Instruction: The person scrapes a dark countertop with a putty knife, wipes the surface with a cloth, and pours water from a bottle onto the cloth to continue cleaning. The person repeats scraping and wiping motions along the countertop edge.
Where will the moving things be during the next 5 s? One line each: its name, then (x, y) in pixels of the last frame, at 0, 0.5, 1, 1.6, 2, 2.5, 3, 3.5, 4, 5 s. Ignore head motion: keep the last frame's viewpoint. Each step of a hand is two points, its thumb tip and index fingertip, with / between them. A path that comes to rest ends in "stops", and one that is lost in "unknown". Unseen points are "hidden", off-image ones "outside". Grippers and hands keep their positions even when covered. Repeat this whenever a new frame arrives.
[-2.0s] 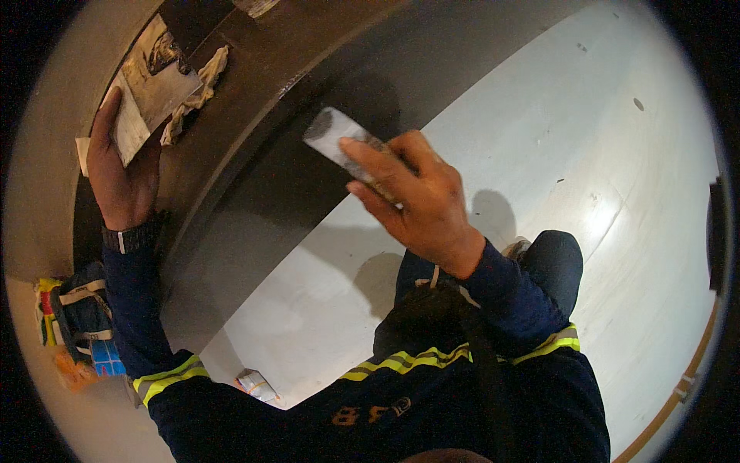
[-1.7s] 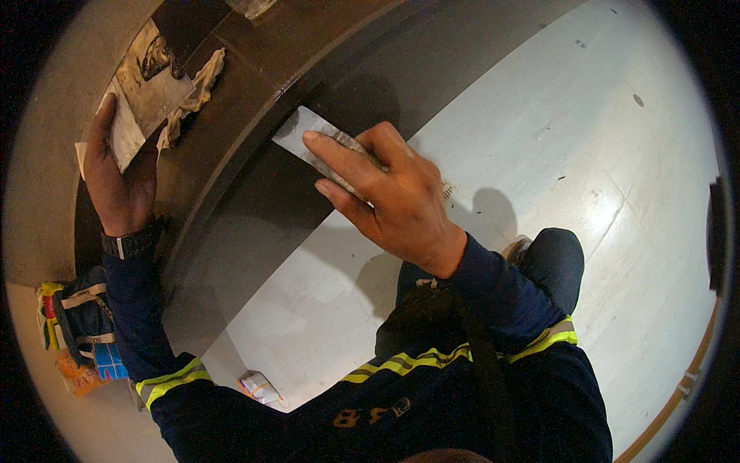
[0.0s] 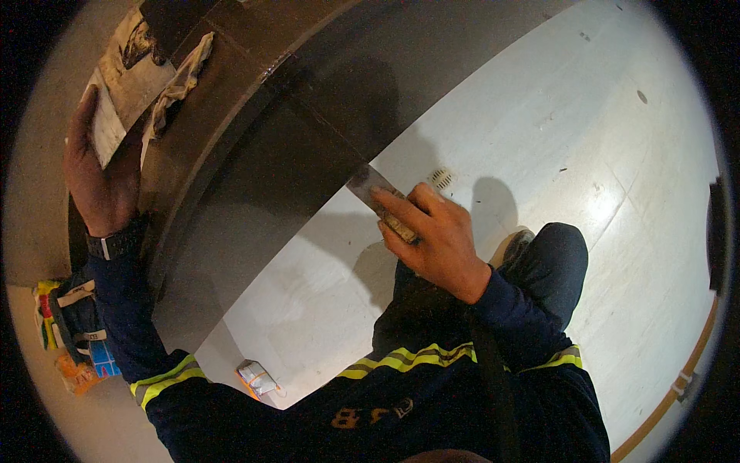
narrow putty knife: (380, 200) (319, 145) (355, 171) (393, 202) (375, 189) (348, 164) (330, 149) (396, 174) (369, 152) (392, 89)
left hand: (125, 120)/(103, 86) (133, 122)/(101, 89) (129, 125)/(105, 85) (130, 122)/(99, 92) (128, 120)/(95, 90) (130, 123)/(103, 88) (103, 111)/(112, 86) (103, 118)/(103, 90) (113, 120)/(106, 94) (96, 101)/(120, 81)
right hand: (387, 228)/(376, 189) (335, 182)/(314, 135) (363, 200)/(346, 155) (398, 208)/(389, 202) (381, 193)/(379, 195) (358, 171)/(359, 182) (341, 157)/(345, 173) (400, 176)/(392, 186) (379, 151)/(376, 170) (415, 95)/(395, 83)

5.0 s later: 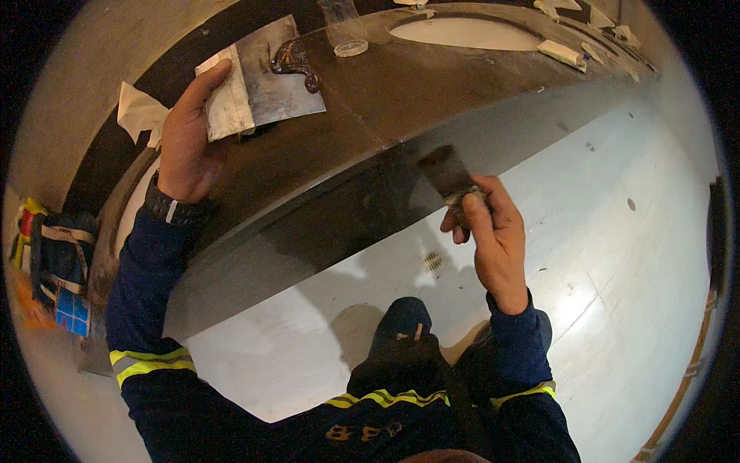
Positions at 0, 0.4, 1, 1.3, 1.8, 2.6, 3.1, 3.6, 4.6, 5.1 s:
narrow putty knife: (454, 185) (482, 125) (432, 179) (427, 178) (434, 198) (503, 120) (501, 129) (426, 100) (422, 132) (489, 79)
wide metal scraper with white grip: (264, 81) (274, 73) (269, 77) (269, 79) (270, 77) (270, 80) (264, 75) (337, 104) (304, 95) (339, 82)
left hand: (219, 68)/(243, 66) (225, 64)/(249, 61) (225, 67)/(251, 64) (226, 67)/(252, 65) (224, 68)/(251, 64) (226, 64)/(254, 65) (221, 63)/(249, 60) (264, 73)/(327, 65) (274, 122)/(289, 111) (286, 67)/(315, 56)
right hand: (470, 195)/(454, 181) (491, 149)/(475, 125) (427, 206)/(427, 164) (422, 203)/(424, 164) (424, 215)/(427, 176) (516, 109)/(509, 113) (534, 147)/(499, 115) (441, 160)/(431, 97) (464, 147)/(439, 140) (548, 117)/(506, 97)

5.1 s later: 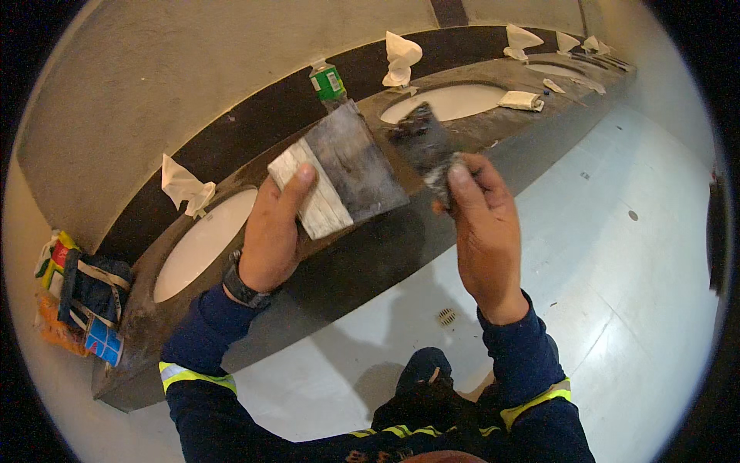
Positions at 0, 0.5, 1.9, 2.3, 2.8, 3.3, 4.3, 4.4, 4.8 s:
narrow putty knife: (430, 153) (438, 116) hidden (470, 128) stops
wide metal scraper with white grip: (338, 172) (402, 123) hidden (458, 140) stops
stained white cloth: (278, 208) (278, 208) (472, 168) (427, 198) (272, 302) (455, 176) (249, 314) (264, 365) (463, 284)
left hand: (305, 167)/(321, 156) (302, 125)/(331, 130) (284, 146)/(289, 122) (271, 176)/(273, 155) (276, 181)/(280, 161) (268, 176)/(273, 158) (264, 174)/(269, 156) (263, 174)/(268, 156) (282, 136)/(286, 125)
right hand: (455, 169)/(433, 164) (457, 111)/(450, 116) (465, 160)/(468, 139) (410, 217)/(413, 174) (263, 331)/(239, 299) (447, 190)/(436, 168) (287, 332)/(275, 316) (315, 335)/(306, 319) (484, 250)/(469, 242)

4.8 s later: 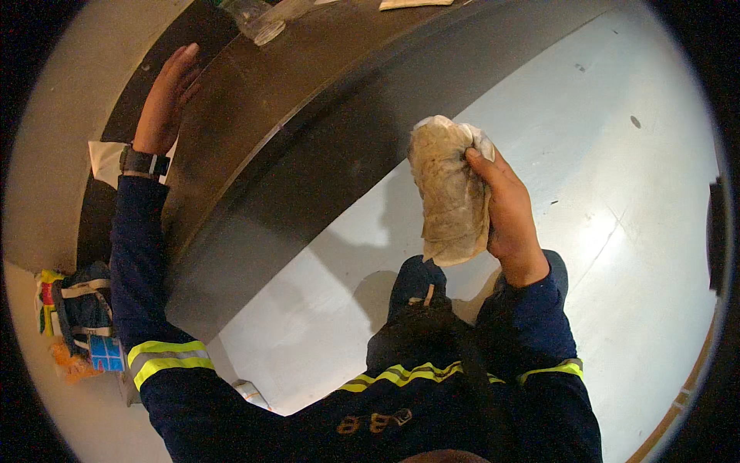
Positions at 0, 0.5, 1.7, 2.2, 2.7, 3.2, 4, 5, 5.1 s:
stained white cloth: (451, 189) (370, 111) (390, 95) (485, 118) (361, 121) (322, 150) (373, 191) (328, 159) (324, 161)
left hand: (179, 59)/(190, 43) (171, 89)/(164, 71) (179, 90)/(174, 65) (216, 95)/(231, 61) (209, 96)/(216, 66) (215, 98)/(220, 72) (221, 97)/(222, 69) (221, 96)/(223, 69) (226, 99)/(230, 71)
right hand: (476, 148)/(454, 136) (362, 122)/(369, 92) (373, 103)/(379, 60) (495, 84)/(492, 69) (363, 156)/(342, 129) (321, 170)/(296, 153) (371, 217)/(352, 194) (321, 194)/(300, 165) (327, 194)/(304, 160)

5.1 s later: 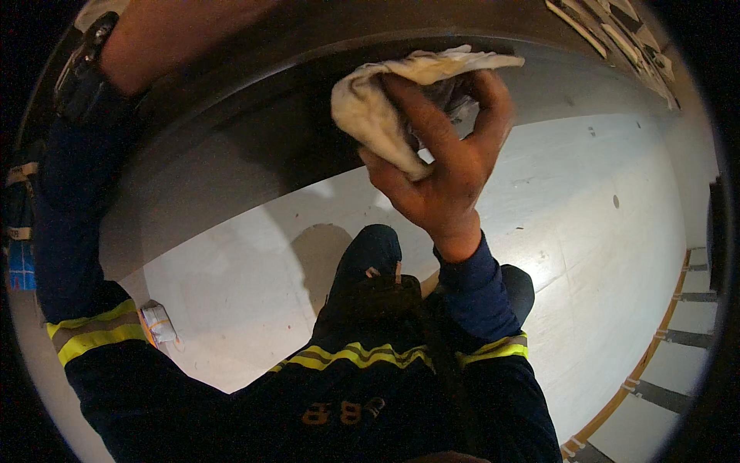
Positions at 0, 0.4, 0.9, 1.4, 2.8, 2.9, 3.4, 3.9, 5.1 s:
stained white cloth: (405, 102) (404, 130) (415, 203) (509, 175) (483, 240) (481, 239) (469, 237) (464, 237) (460, 237)
clear plastic bottle with green label: outside outside outside outside (390, 220) (388, 217) (388, 210) (381, 205) (386, 201)
right hand: (374, 140)/(392, 88) (379, 154)/(398, 117) (431, 187)/(432, 171) (551, 183)/(534, 159) (503, 219)/(484, 184) (501, 218)/(481, 183) (487, 212)/(465, 185) (479, 210)/(457, 186) (473, 209)/(452, 187)

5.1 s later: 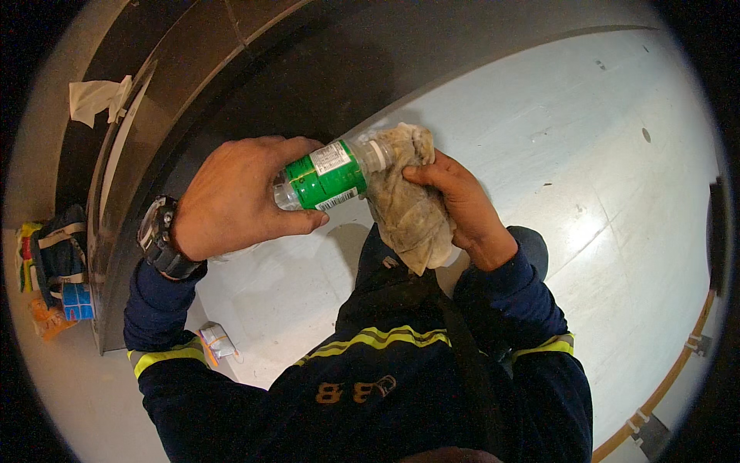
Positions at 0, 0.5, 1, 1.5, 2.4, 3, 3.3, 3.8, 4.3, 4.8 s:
stained white cloth: (409, 199) (410, 196) (311, 46) (368, 124) (347, 154) (295, 72) (370, 188) (214, 71) (297, 42) (251, 52)
clear plastic bottle with green label: (310, 183) (307, 181) (86, 198) (103, 185) (128, 201) (127, 207) (121, 198) (104, 200) (108, 202) (116, 208)
left hand: (318, 217)/(313, 152) (319, 224)/(307, 149) (61, 222)/(83, 178) (63, 197)/(89, 165) (83, 211)/(78, 187) (96, 204)/(87, 183) (82, 214)/(86, 193) (75, 212)/(94, 176) (78, 217)/(94, 184) (79, 220)/(98, 192)
right hand: (409, 167)/(391, 153) (407, 164)/(395, 143) (326, 90)/(293, 58) (362, 144)/(348, 119) (341, 169)/(337, 145) (307, 94)/(271, 71) (375, 183)/(364, 163) (237, 101)/(187, 78) (311, 61)/(267, 18) (254, 43)/(215, 14)

